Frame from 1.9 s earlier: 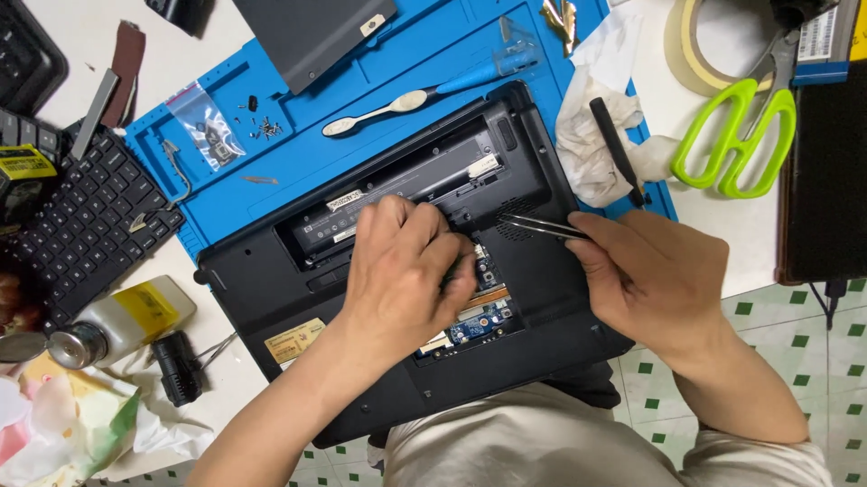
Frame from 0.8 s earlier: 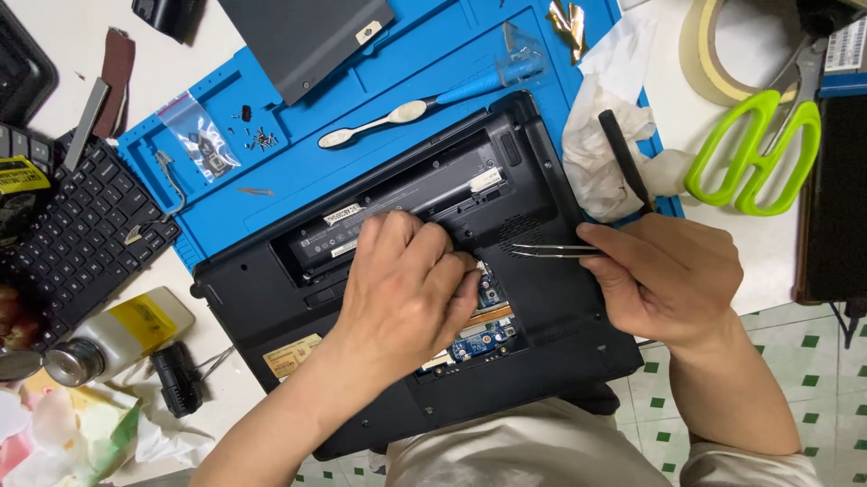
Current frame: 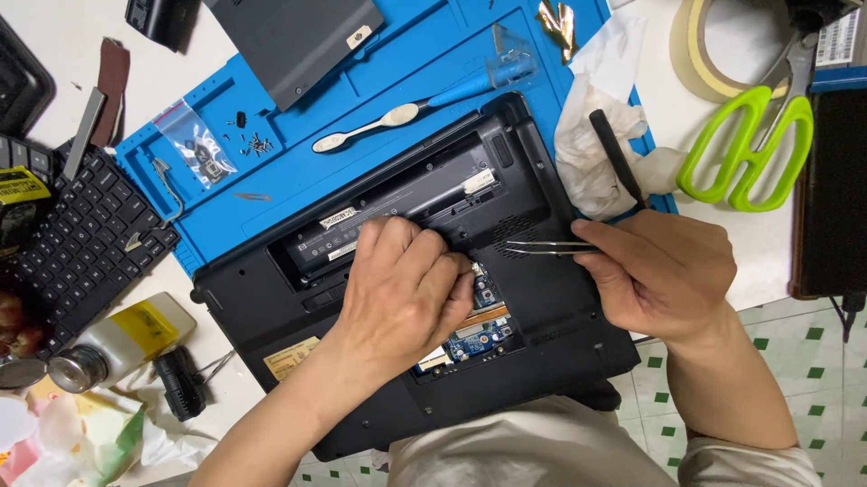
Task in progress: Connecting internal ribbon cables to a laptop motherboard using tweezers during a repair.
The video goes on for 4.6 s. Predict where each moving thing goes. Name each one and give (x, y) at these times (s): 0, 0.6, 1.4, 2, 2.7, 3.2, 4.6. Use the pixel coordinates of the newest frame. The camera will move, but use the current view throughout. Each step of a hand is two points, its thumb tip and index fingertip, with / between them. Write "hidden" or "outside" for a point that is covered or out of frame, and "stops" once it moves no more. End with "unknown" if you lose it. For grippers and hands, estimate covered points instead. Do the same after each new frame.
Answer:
metal tweezers: (549, 248) (553, 243) (547, 235) (548, 231) (542, 236) (542, 238) (468, 312)
left hand: (471, 264)/(454, 268) (474, 267)/(455, 270) (429, 284)/(450, 278) (466, 288)/(455, 269) (460, 312)/(465, 247) (454, 306)/(460, 241) (434, 300)/(418, 250)
right hand: (587, 253)/(580, 227) (584, 250)/(581, 226) (584, 243)/(578, 224) (582, 243)/(576, 222) (581, 244)/(573, 225) (579, 243)/(568, 229) (506, 298)/(460, 272)

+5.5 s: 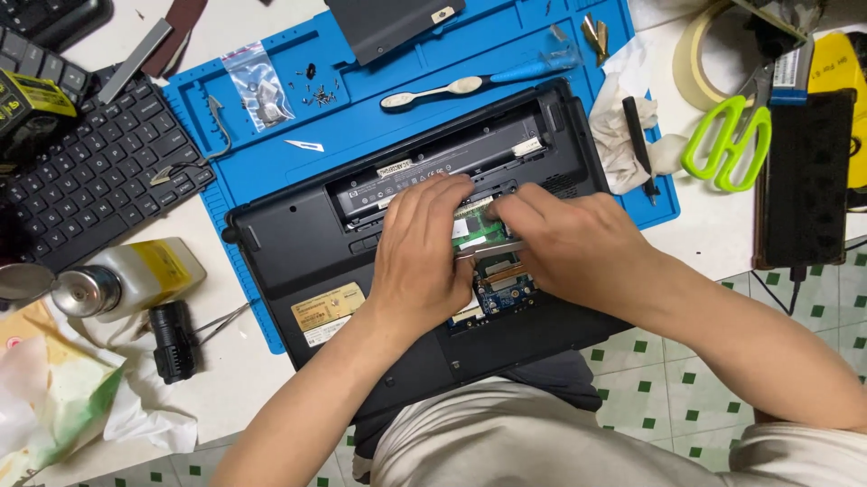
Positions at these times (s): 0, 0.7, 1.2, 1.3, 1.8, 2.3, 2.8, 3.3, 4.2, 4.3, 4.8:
metal tweezers: (493, 250) (500, 242) (523, 270) (528, 268) (530, 272) (515, 256) (507, 224) (547, 197) (535, 241) (541, 242) (608, 168)
left hand: (457, 256)/(470, 188) (468, 252)/(472, 191) (484, 246)/(477, 195) (485, 244)/(480, 200) (485, 241)/(482, 214) (484, 242)/(482, 218) (484, 246)/(480, 217) (486, 247)/(488, 227) (498, 223)/(506, 221) (499, 220)/(505, 222) (505, 226)/(510, 226)
right hand: (537, 235)/(508, 216) (528, 223)/(530, 218) (524, 221)/(524, 223) (530, 224)/(518, 221) (532, 227)/(516, 227) (529, 232)/(528, 229) (523, 230)/(526, 230) (538, 211)/(546, 232) (550, 241)/(536, 241) (553, 244)/(532, 238) (573, 172)/(567, 164)

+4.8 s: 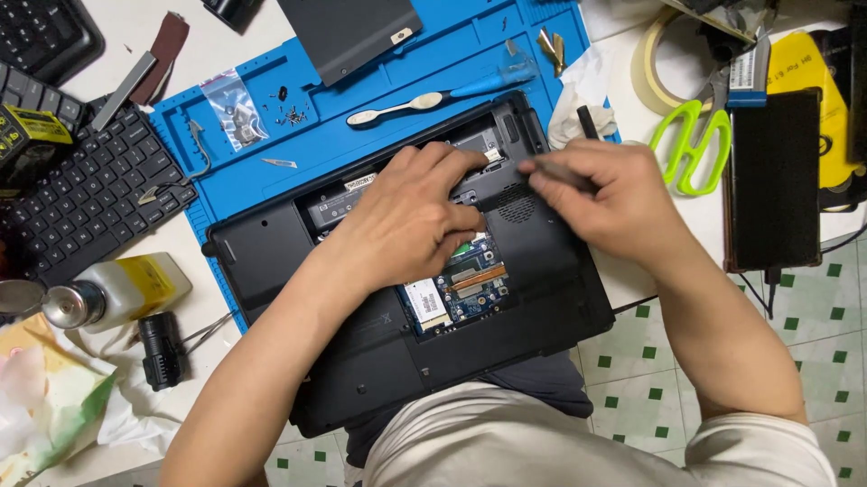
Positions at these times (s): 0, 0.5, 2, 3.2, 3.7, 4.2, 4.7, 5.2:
metal tweezers: (562, 174) (570, 149) (509, 143) (518, 183) (515, 195) (562, 163) (621, 130) (625, 149)
small cable with white connector: hidden hidden (470, 218) (478, 230) (476, 239) (473, 238) (471, 245) (476, 231)
left hand: (469, 234)/(473, 233) (483, 220)/(467, 217) (475, 223)/(468, 214) (435, 171)/(450, 174) (463, 251)/(467, 243) (459, 238)/(468, 246) (461, 246)/(465, 250) (466, 236)/(467, 232)
right hand: (529, 179)/(523, 172) (530, 154)/(563, 187) (478, 209)/(471, 171) (489, 224)/(486, 188) (490, 229)/(486, 202) (515, 182)/(514, 172) (567, 170)/(554, 179) (568, 185)/(561, 189)

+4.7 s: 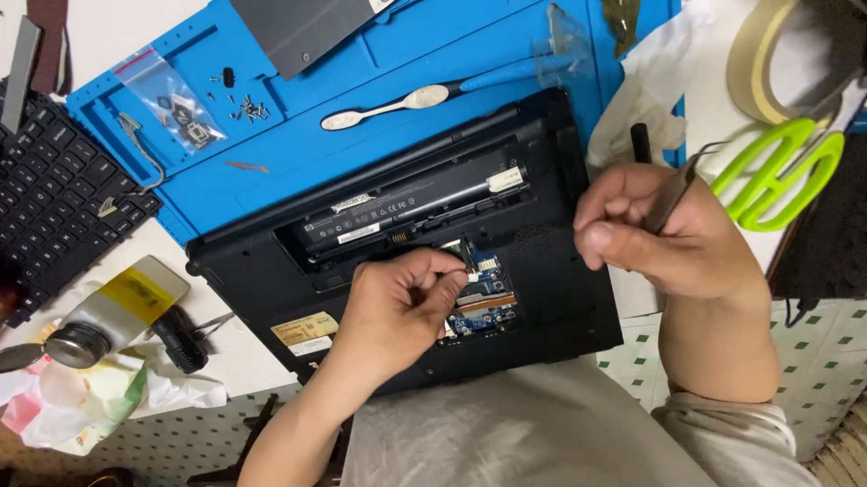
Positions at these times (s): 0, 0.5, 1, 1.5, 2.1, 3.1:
metal tweezers: (676, 189) (674, 212) (683, 215) (618, 269) (484, 309) (501, 276)
small cable with white connector: (473, 275) (479, 269) (482, 266) (483, 276) hidden (481, 258)
left hand: (462, 279)/(467, 281) (468, 279)/(469, 271) (470, 275)/(468, 268) (274, 358)/(244, 349) (264, 369)/(234, 359) (455, 245)/(453, 237)
right hand: (593, 234)/(577, 231) (592, 250)/(583, 246) (586, 244)/(569, 242) (574, 263)/(609, 229) (490, 281)/(487, 259) (502, 244)/(480, 238)

